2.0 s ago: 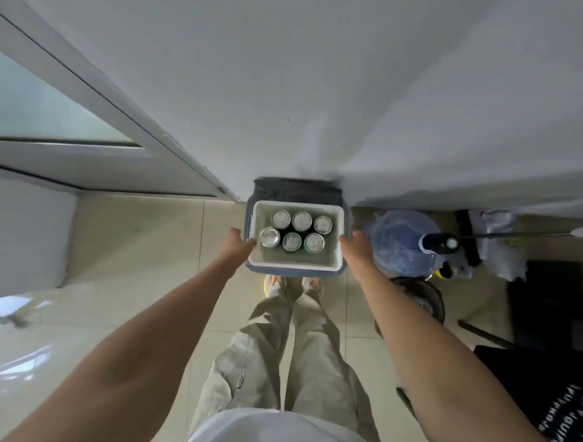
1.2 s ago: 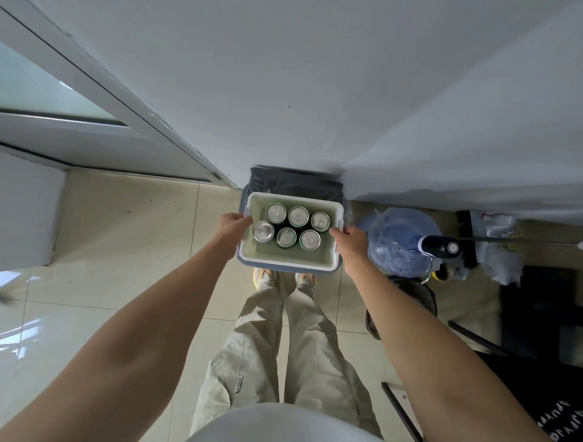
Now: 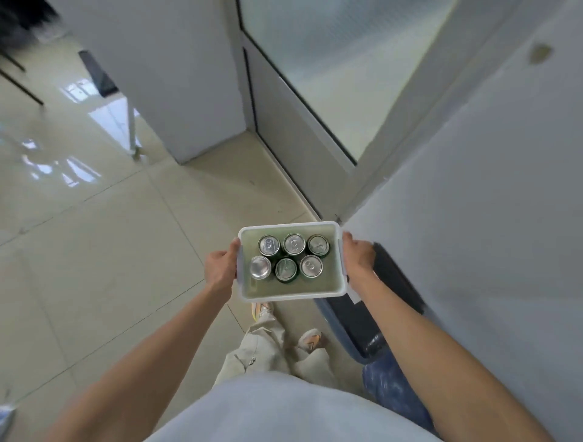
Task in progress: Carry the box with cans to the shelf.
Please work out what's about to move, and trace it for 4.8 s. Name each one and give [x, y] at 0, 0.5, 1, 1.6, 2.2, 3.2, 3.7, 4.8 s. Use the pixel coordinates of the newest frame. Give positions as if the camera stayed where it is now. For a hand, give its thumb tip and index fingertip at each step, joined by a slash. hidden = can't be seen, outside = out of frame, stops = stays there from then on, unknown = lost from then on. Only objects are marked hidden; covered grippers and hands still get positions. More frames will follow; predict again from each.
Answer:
white plastic box: [291, 262] [232, 246] [186, 240] [65, 274] outside outside outside outside
left hand: [237, 239]/[240, 263] [165, 244]/[180, 265] [110, 277]/[142, 278] outside/[27, 330] outside outside outside outside
right hand: [346, 231]/[340, 252] [271, 199]/[275, 216] [212, 185]/[215, 196] [78, 209]/[87, 219] outside outside outside outside

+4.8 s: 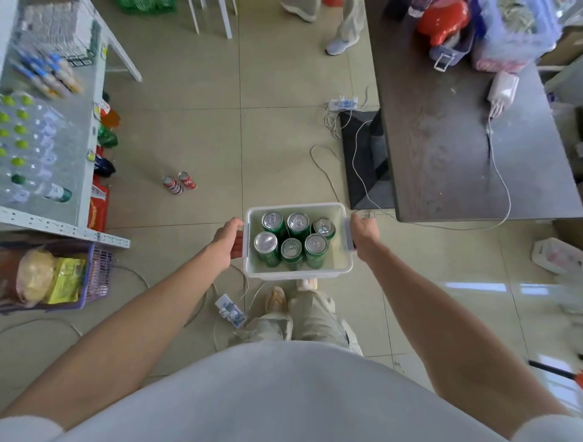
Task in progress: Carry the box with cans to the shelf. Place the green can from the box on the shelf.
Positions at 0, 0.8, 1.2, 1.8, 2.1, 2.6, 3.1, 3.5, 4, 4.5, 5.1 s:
white plastic box: [298, 241] [246, 112] [190, 49] outside outside outside [59, 31] [104, 80] [146, 134] [159, 150] [153, 146]
tall green can: [267, 247] [267, 247] [267, 247] [267, 247] [267, 247] [267, 247] [267, 247] [267, 247] [267, 247] [267, 247] [199, 162]
tall green can: [316, 249] [316, 249] [316, 249] [316, 249] [316, 249] [316, 249] [316, 249] [316, 249] [316, 249] [316, 249] [161, 152]
left hand: [243, 223]/[247, 234] [195, 135]/[204, 139] [150, 82]/[159, 87] [117, 26]/[126, 31] [99, 12]/[112, 18] [67, 46]/[79, 48] [107, 77]/[106, 69] [150, 105]/[149, 101] [176, 144]/[178, 143] [182, 157]/[183, 155] [179, 155]/[179, 160]
right hand: [355, 216]/[349, 225] [287, 100]/[286, 115] [232, 39]/[234, 52] outside outside outside [28, 43]/[46, 49] [73, 96]/[88, 94] [122, 145]/[131, 139] [146, 156]/[145, 154] [168, 149]/[156, 158]

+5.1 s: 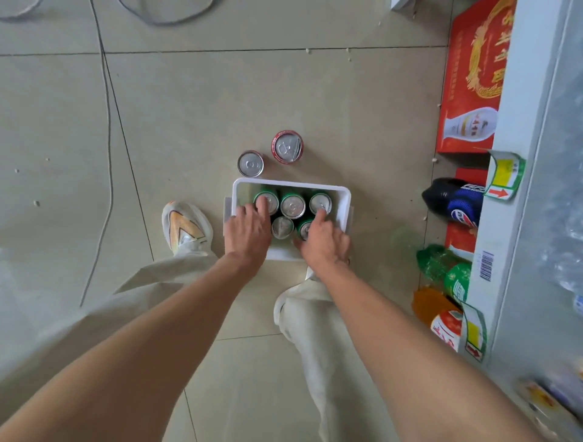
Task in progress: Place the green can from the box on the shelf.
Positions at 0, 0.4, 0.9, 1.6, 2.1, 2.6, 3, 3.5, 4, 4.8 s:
tall green can: [261, 228] [249, 235] hidden hidden hidden hidden hidden hidden hidden hidden
tall green can: [308, 230] [322, 227] hidden hidden hidden hidden hidden hidden hidden hidden
left hand: [259, 223]/[260, 210] [246, 277]/[252, 246] unknown
right hand: [295, 238]/[323, 216] [309, 235]/[345, 220] unknown

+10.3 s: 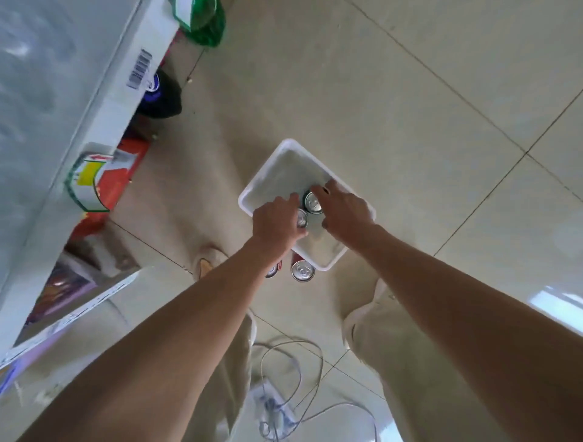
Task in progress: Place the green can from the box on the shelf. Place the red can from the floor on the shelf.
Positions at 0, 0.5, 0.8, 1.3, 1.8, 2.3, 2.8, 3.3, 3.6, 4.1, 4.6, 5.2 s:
tall green can: [299, 219] [296, 231] [291, 304] hidden hidden hidden hidden hidden hidden hidden hidden hidden
short green can: [313, 201] [319, 204] [341, 191] hidden hidden hidden hidden hidden hidden hidden hidden hidden
left hand: [306, 230]/[291, 202] [295, 246]/[288, 226] [312, 343]/[282, 286] unknown
right hand: [327, 222]/[315, 191] [324, 221]/[324, 190] [347, 217]/[356, 162] unknown

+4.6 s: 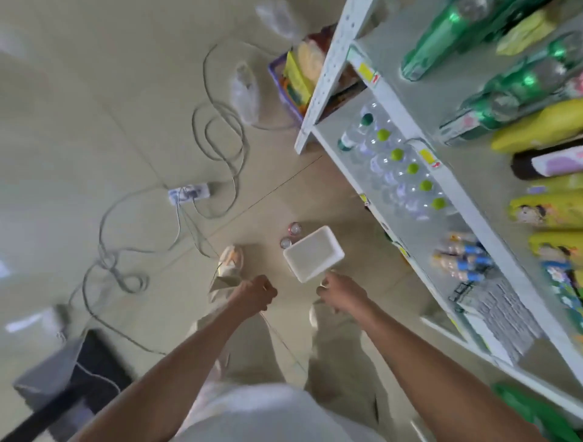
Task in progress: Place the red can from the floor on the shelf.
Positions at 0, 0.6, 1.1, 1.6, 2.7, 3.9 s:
wide red can: [294, 229] [294, 229] [291, 230] [291, 226] [461, 140] [543, 2]
slim red can: [286, 242] [286, 242] [287, 240] [262, 246] [378, 207] [510, 47]
left hand: [268, 295]/[269, 298] [283, 242]/[272, 240] [296, 240]/[281, 241] [267, 252]/[252, 244] [391, 223]/[366, 194] [489, 61]/[503, 37]
right hand: [320, 289]/[325, 290] [294, 229]/[295, 216] [290, 235]/[291, 224] [287, 233]/[295, 223] [442, 166]/[483, 121] [528, 20]/[557, 9]

